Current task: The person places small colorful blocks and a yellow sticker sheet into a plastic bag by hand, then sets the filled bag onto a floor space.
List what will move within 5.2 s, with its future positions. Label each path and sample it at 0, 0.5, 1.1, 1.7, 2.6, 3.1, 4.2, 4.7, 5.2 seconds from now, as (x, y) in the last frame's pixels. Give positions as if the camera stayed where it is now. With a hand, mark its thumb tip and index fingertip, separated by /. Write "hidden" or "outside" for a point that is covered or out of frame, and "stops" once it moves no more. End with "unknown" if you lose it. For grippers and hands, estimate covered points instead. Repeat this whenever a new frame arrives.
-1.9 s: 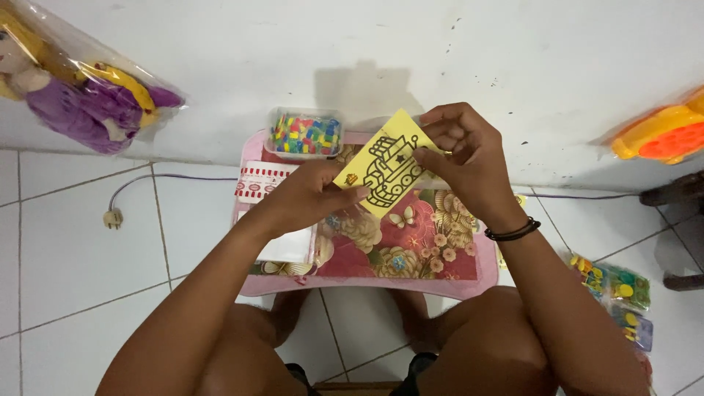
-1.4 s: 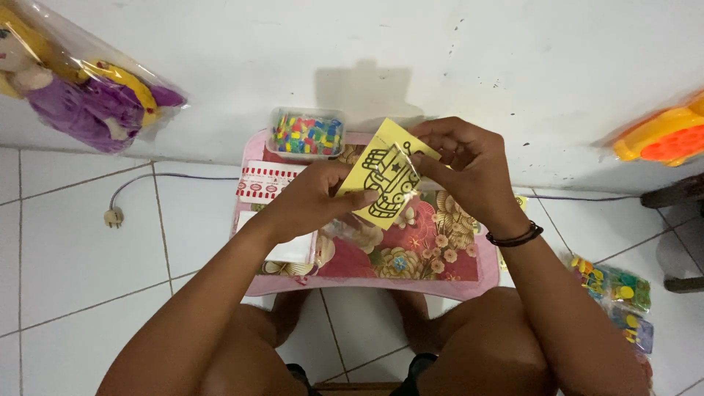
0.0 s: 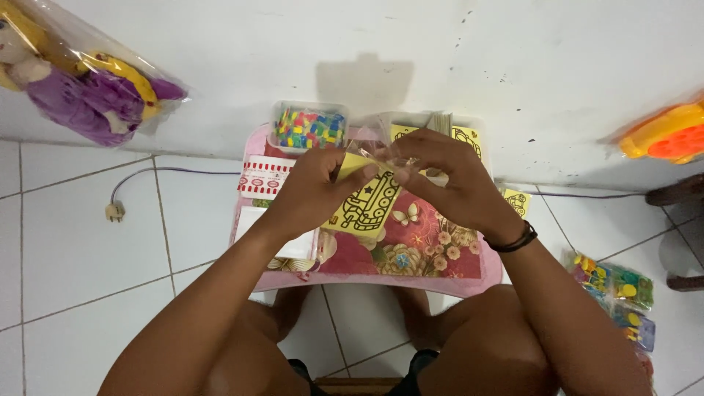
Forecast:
yellow sticker sheet with tank drawing: (364, 198) (363, 199) (365, 200) (368, 203) (376, 189) (378, 185) (329, 168) (287, 141) (277, 142)
clear plastic bag: (372, 187) (377, 182) (380, 182) (380, 187) (394, 170) (394, 167) (338, 156) (296, 115) (288, 119)
left hand: (367, 165)/(364, 186) (367, 170)/(362, 188) (375, 174)/(363, 193) (379, 175)/(369, 191) (363, 189)/(374, 176) (367, 187)/(373, 172) (312, 173)/(323, 154) (276, 145)/(278, 131) (263, 148)/(268, 133)
right hand: (400, 172)/(389, 163) (414, 152)/(409, 151) (407, 166)/(408, 159) (390, 186)/(395, 179) (403, 169)/(409, 163) (403, 165)/(411, 163) (401, 141)/(400, 144) (371, 176)/(364, 151) (343, 163)/(335, 144)

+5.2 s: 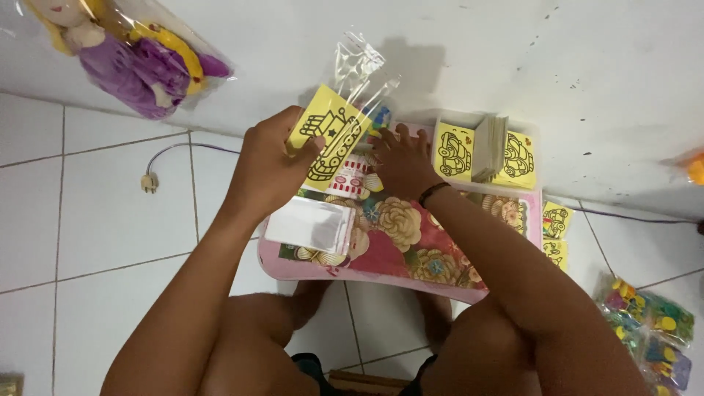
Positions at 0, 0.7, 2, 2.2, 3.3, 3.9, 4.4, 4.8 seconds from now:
yellow sticker sheet with tank drawing: (328, 136) (340, 144) (401, 203) (402, 205) (407, 223) stops
clear plastic bag: (342, 113) (356, 125) (421, 193) (422, 197) (424, 217) (423, 222) stops
small bunch of colorful blocks: hidden hidden (477, 168) (462, 179) (409, 205) (400, 210) stops
left hand: (313, 142)/(319, 126) (327, 148)/(331, 129) (391, 196)/(407, 173) (389, 198)/(407, 175) (416, 224)/(418, 192) (402, 221)/(417, 200) (400, 220)/(411, 201) (403, 221)/(414, 195)
right hand: (380, 161)/(375, 141) (375, 152)/(382, 147) (496, 165)/(499, 132) (481, 176)/(481, 157) (428, 208)/(431, 202) (426, 201)/(418, 189) (414, 216)/(415, 201) (412, 211)/(414, 195)

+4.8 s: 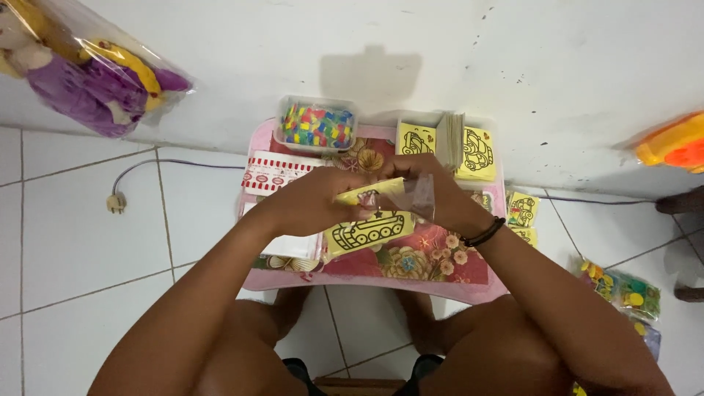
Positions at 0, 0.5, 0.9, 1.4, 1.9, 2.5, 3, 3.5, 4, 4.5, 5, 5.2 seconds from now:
yellow sticker sheet with tank drawing: (368, 219) (340, 171) (338, 167) (337, 170) (338, 173) (340, 181) (350, 189) (356, 197) (362, 192) (366, 191) (363, 199) (363, 201)
clear plastic bag: (383, 213) (357, 160) (354, 155) (350, 161) (351, 163) (356, 168) (369, 178) (375, 188) (378, 183) (381, 184) (379, 192) (379, 195)
small bunch of colorful blocks: (361, 201) (323, 162) (321, 163) (322, 168) (324, 172) (326, 175) (338, 180) (344, 187) (348, 182) (345, 185) (345, 193) (344, 195)
left hand: (365, 211)/(376, 187) (325, 174)/(336, 153) (326, 171)/(333, 151) (325, 172)/(335, 148) (327, 176)/(338, 152) (329, 184)/(341, 159) (340, 192)/(355, 167) (345, 197)/(359, 178) (353, 192)/(362, 177) (362, 204)/(363, 179) (358, 210)/(364, 179) (355, 210)/(364, 183)
right hand: (374, 203)/(375, 187) (398, 149)/(390, 143) (391, 183)/(377, 156) (391, 167)/(388, 159) (413, 142)/(405, 146) (423, 132)/(423, 99) (454, 138)/(456, 95) (423, 175)/(422, 122) (413, 182)/(406, 131) (409, 177)/(405, 130) (400, 198)/(389, 136) (398, 197)/(389, 136)

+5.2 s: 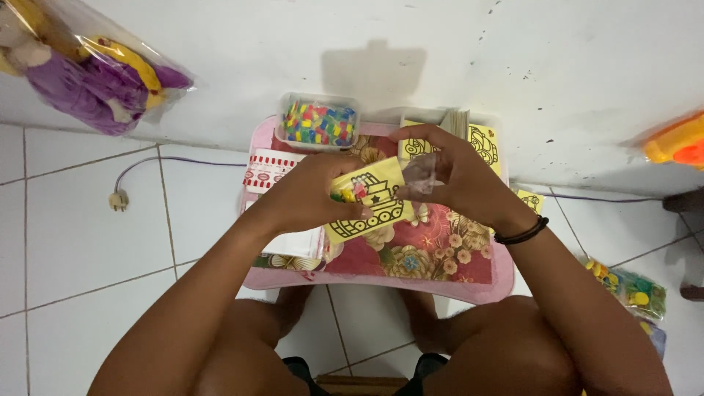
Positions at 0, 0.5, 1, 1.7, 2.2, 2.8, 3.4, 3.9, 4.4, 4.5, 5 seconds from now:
yellow sticker sheet with tank drawing: (367, 200) (365, 204) (365, 207) (364, 208) (362, 188) (362, 179) (362, 162) (391, 166) (395, 185) (395, 181) (394, 176)
clear plastic bag: (384, 194) (379, 198) (378, 201) (378, 202) (380, 178) (379, 167) (377, 144) (400, 148) (398, 165) stops
small bunch of colorful blocks: (349, 194) (351, 197) (350, 199) (350, 200) (344, 184) (343, 176) (339, 162) (368, 174) (380, 201) (380, 196) (379, 189)
left hand: (360, 209)/(368, 182) (363, 215)/(369, 193) (360, 217)/(369, 193) (360, 220)/(369, 195) (354, 201)/(362, 173) (356, 194)/(360, 160) (361, 180)/(361, 151) (368, 158)/(372, 135) (359, 146)/(351, 118) (360, 147)/(360, 134) (358, 151)/(368, 135)
right hand: (403, 196)/(394, 134) (385, 203)/(376, 138) (382, 209)/(372, 146) (384, 208)/(372, 148) (434, 141)/(418, 113) (424, 179)/(427, 108) (418, 161)/(410, 141) (434, 152)/(432, 153) (434, 149)/(432, 158) (432, 148)/(431, 158) (435, 143)/(431, 154)

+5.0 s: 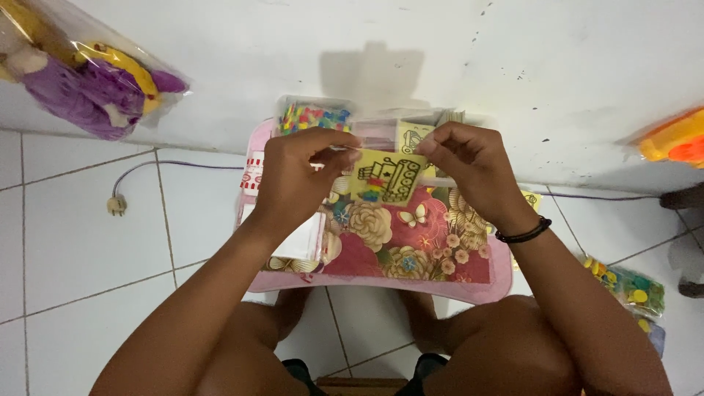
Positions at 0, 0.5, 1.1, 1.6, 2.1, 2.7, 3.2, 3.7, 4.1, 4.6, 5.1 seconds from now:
yellow sticker sheet with tank drawing: (386, 177) (378, 172) (385, 179) (391, 186) (394, 190) (396, 189) (397, 181) (389, 173) (414, 165) (504, 166) (542, 178)
clear plastic bag: (388, 162) (379, 166) (385, 176) (389, 186) (391, 190) (393, 189) (393, 181) (387, 173) (411, 165) (501, 166) (540, 177)
small bunch of colorful blocks: (372, 190) (367, 183) (376, 193) (382, 206) (386, 209) (389, 211) (389, 202) (381, 192) (408, 186) (493, 185) (533, 190)
left hand: (350, 152)/(359, 137) (350, 158)/(358, 146) (350, 162)/(357, 159) (351, 163)/(361, 158) (351, 165)/(362, 160) (346, 164)/(361, 156) (349, 168)/(353, 167) (344, 157)/(351, 156) (367, 167)/(371, 144) (421, 202)/(443, 179) (503, 206)/(515, 190)
right hand: (427, 144)/(423, 154) (412, 159)/(411, 141) (416, 155)/(409, 155) (422, 146)/(412, 151) (420, 146)/(411, 150) (415, 158)/(417, 167) (419, 152)/(420, 163) (424, 164)/(416, 158) (449, 154)/(442, 153) (544, 160)/(536, 166) (570, 174)/(567, 177)

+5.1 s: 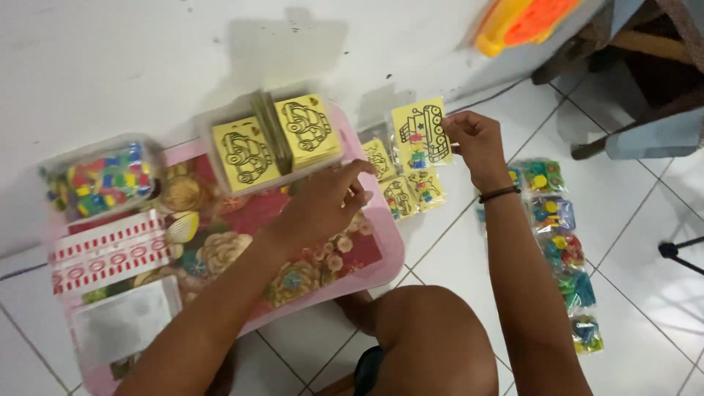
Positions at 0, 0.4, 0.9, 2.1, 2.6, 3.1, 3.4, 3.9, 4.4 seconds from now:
yellow sticker sheet with tank drawing: (421, 134) (422, 159) (394, 173) (410, 187) hidden hidden hidden hidden hidden
clear plastic bag: (419, 134) (419, 159) (393, 173) (410, 187) hidden hidden hidden hidden hidden
small bunch of colorful blocks: (417, 151) (419, 171) (392, 182) hidden hidden hidden hidden hidden hidden
left hand: (364, 196)/(374, 173) (367, 196)/(377, 179) (377, 192)/(387, 177) (293, 201)/(306, 189) (246, 240)/(253, 208) (188, 241)/(201, 234) (166, 245)/(180, 243) (140, 256)/(164, 240) (137, 255)/(157, 253)
right hand: (444, 121)/(443, 125) (440, 153)/(443, 151) (410, 169)/(408, 163) (375, 150)/(375, 136) (278, 211)/(278, 195) (300, 228)/(305, 209) (308, 227)/(315, 212) (301, 225)/(306, 213) (236, 266)/(230, 271)

